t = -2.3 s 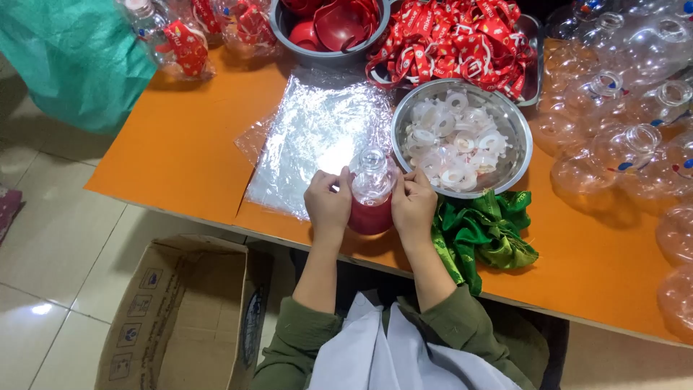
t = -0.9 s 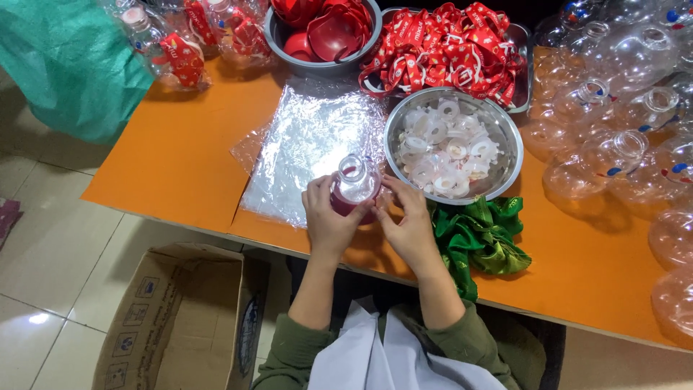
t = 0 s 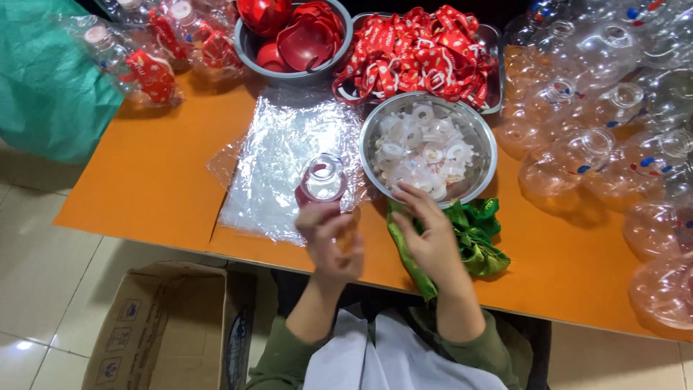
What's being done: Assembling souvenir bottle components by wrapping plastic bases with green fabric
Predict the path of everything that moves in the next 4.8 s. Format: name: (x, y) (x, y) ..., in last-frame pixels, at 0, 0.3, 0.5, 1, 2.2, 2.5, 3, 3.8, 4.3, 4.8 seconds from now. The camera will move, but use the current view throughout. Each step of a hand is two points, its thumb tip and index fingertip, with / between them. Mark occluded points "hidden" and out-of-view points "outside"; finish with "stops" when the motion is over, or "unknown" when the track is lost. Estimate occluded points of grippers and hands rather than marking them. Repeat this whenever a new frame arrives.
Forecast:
green satin cloth: (460, 243) (460, 243) (460, 243) (460, 243) (460, 243) (449, 236) (463, 220) (457, 210) (453, 221) (463, 213)
translucent white plastic cap: hidden hidden hidden hidden (414, 149) (410, 147) (435, 147) (418, 171) (414, 168) (434, 179)
left hand: (366, 241)/(349, 216) (417, 178)/(411, 153) (418, 152)/(403, 128) (413, 151)/(408, 150) (425, 147)/(429, 126) (430, 148)/(426, 138) (421, 150)/(418, 147) (440, 171)/(437, 168) (431, 163)/(429, 164) (460, 184)/(455, 186)
right hand: (391, 215)/(391, 194) (441, 177)/(434, 170) (435, 166)/(429, 157) (423, 182)/(425, 174) (456, 193)/(458, 179) (459, 206)/(460, 203) (508, 134)/(510, 147) (452, 164)/(464, 140) (454, 189)/(458, 192) (511, 144)/(482, 169)

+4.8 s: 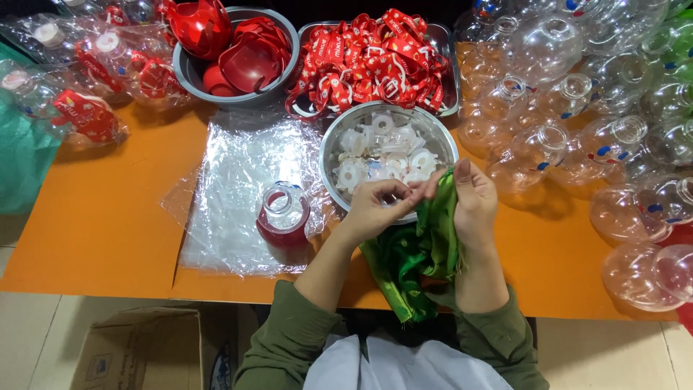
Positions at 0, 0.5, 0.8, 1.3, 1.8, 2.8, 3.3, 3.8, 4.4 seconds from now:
green satin cloth: (417, 247) (406, 252) (404, 254) (403, 256) (403, 263) (403, 264) (402, 262) (412, 255) (404, 260)
translucent white plastic cap: (396, 197) (383, 169) (383, 168) (392, 167) (388, 170) (400, 180) (395, 172) (398, 174) (384, 168)
left hand: (422, 200)/(418, 201) (365, 166)/(386, 147) (367, 168)/(388, 148) (385, 176)/(396, 150) (381, 176)/(395, 151) (411, 196)/(408, 164) (396, 188)/(394, 154) (402, 187)/(403, 155) (387, 179)/(392, 160)
right hand: (465, 159)/(441, 184) (399, 184)/(392, 177) (407, 181)/(388, 175) (391, 196)/(388, 183) (391, 209)/(385, 191) (409, 182)/(404, 185) (387, 194)/(390, 184) (421, 193)/(412, 173) (397, 189)/(382, 181)

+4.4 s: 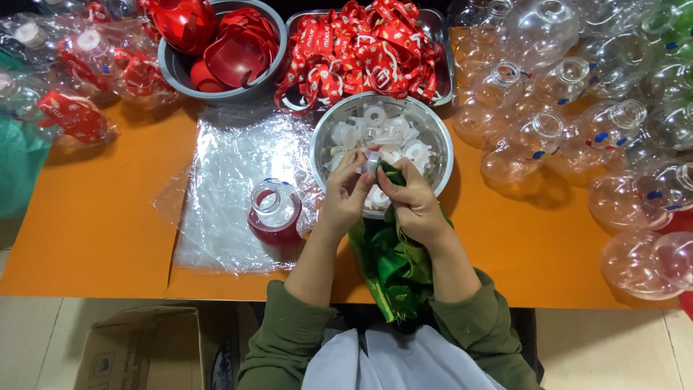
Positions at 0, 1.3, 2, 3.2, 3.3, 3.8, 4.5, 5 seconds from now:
translucent white plastic cap: (372, 163) (379, 163) (363, 176) (366, 177) (365, 176) (375, 173) (370, 171) (366, 171)
left hand: (376, 174)/(381, 154) (379, 179)/(369, 144) (367, 191)/(370, 168) (370, 199)/(375, 165) (370, 195)/(375, 156) (389, 200)/(364, 141) (379, 183)/(376, 145) (375, 184)/(373, 153)
right hand: (386, 183)/(370, 175) (398, 184)/(380, 177) (385, 191)/(375, 176) (387, 188)/(376, 174) (386, 191)/(374, 179) (399, 181)/(389, 170) (390, 184)/(379, 171) (383, 186)/(373, 175)

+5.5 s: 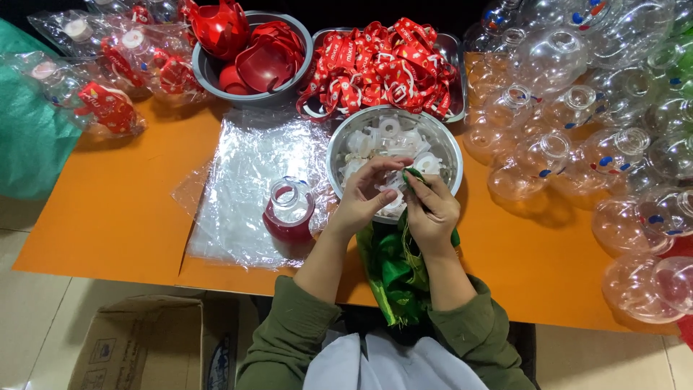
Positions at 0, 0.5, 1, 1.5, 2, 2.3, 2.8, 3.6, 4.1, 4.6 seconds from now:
left hand: (402, 195)/(404, 167) (403, 191)/(400, 160) (403, 201)/(398, 159) (401, 201)/(405, 163) (401, 204)/(381, 139) (397, 197)/(388, 143) (404, 200)/(400, 152) (397, 190)/(395, 180) (384, 198)/(381, 193) (389, 206)/(388, 199)
right hand: (408, 184)/(408, 174) (404, 183)/(399, 179) (407, 187)/(409, 182) (426, 186)/(421, 184) (418, 187)/(419, 181) (415, 183)/(414, 179) (408, 191)/(411, 187) (399, 187)/(398, 191) (404, 187)/(403, 187) (410, 187)/(402, 178)

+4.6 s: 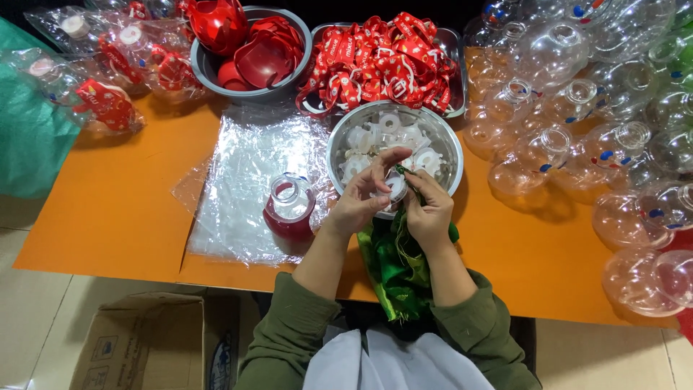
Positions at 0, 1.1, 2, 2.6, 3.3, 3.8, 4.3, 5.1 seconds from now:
translucent white plastic cap: (394, 186) (391, 165) (390, 168) (394, 170) (385, 161) (386, 166) (396, 164) (387, 166)
left hand: (390, 202)/(388, 195) (379, 164)/(393, 157) (399, 183)/(399, 147) (401, 181)/(400, 154) (389, 168)/(390, 140) (396, 177)/(393, 148) (398, 175)/(394, 149) (390, 173)/(392, 154)
right hand: (410, 182)/(403, 174) (390, 186)/(391, 181) (403, 178)/(398, 184) (404, 178)/(397, 182) (398, 176)/(393, 173) (402, 177)/(399, 170) (401, 180)/(400, 175) (409, 180)/(398, 160)

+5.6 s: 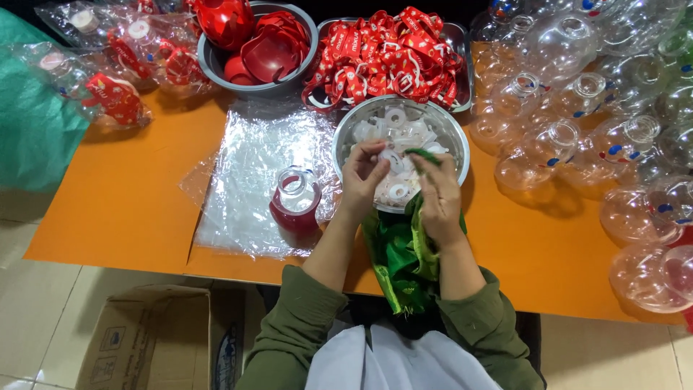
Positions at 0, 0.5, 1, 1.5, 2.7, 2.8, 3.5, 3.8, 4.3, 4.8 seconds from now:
green satin cloth: (406, 249) (402, 255) (421, 245) stops
translucent white plastic cap: (388, 158) (386, 155) (380, 153) (376, 148) (372, 139) (373, 138) (375, 141) stops
translucent white plastic cap: hidden hidden hidden hidden (407, 146) (409, 143) (419, 142) (417, 158) hidden hidden
left hand: (388, 162)/(386, 147) (377, 156)/(371, 150) (369, 153)/(364, 149) (364, 150)/(358, 149) stops
right hand: (427, 175)/(411, 156) (415, 169)/(407, 162) (385, 294)/(394, 250) (417, 262)/(413, 239) (411, 163)/(414, 147) (414, 162)/(418, 145) (422, 142)/(425, 138) (410, 163)/(409, 153) (409, 173)/(411, 171) (407, 174)/(410, 181)

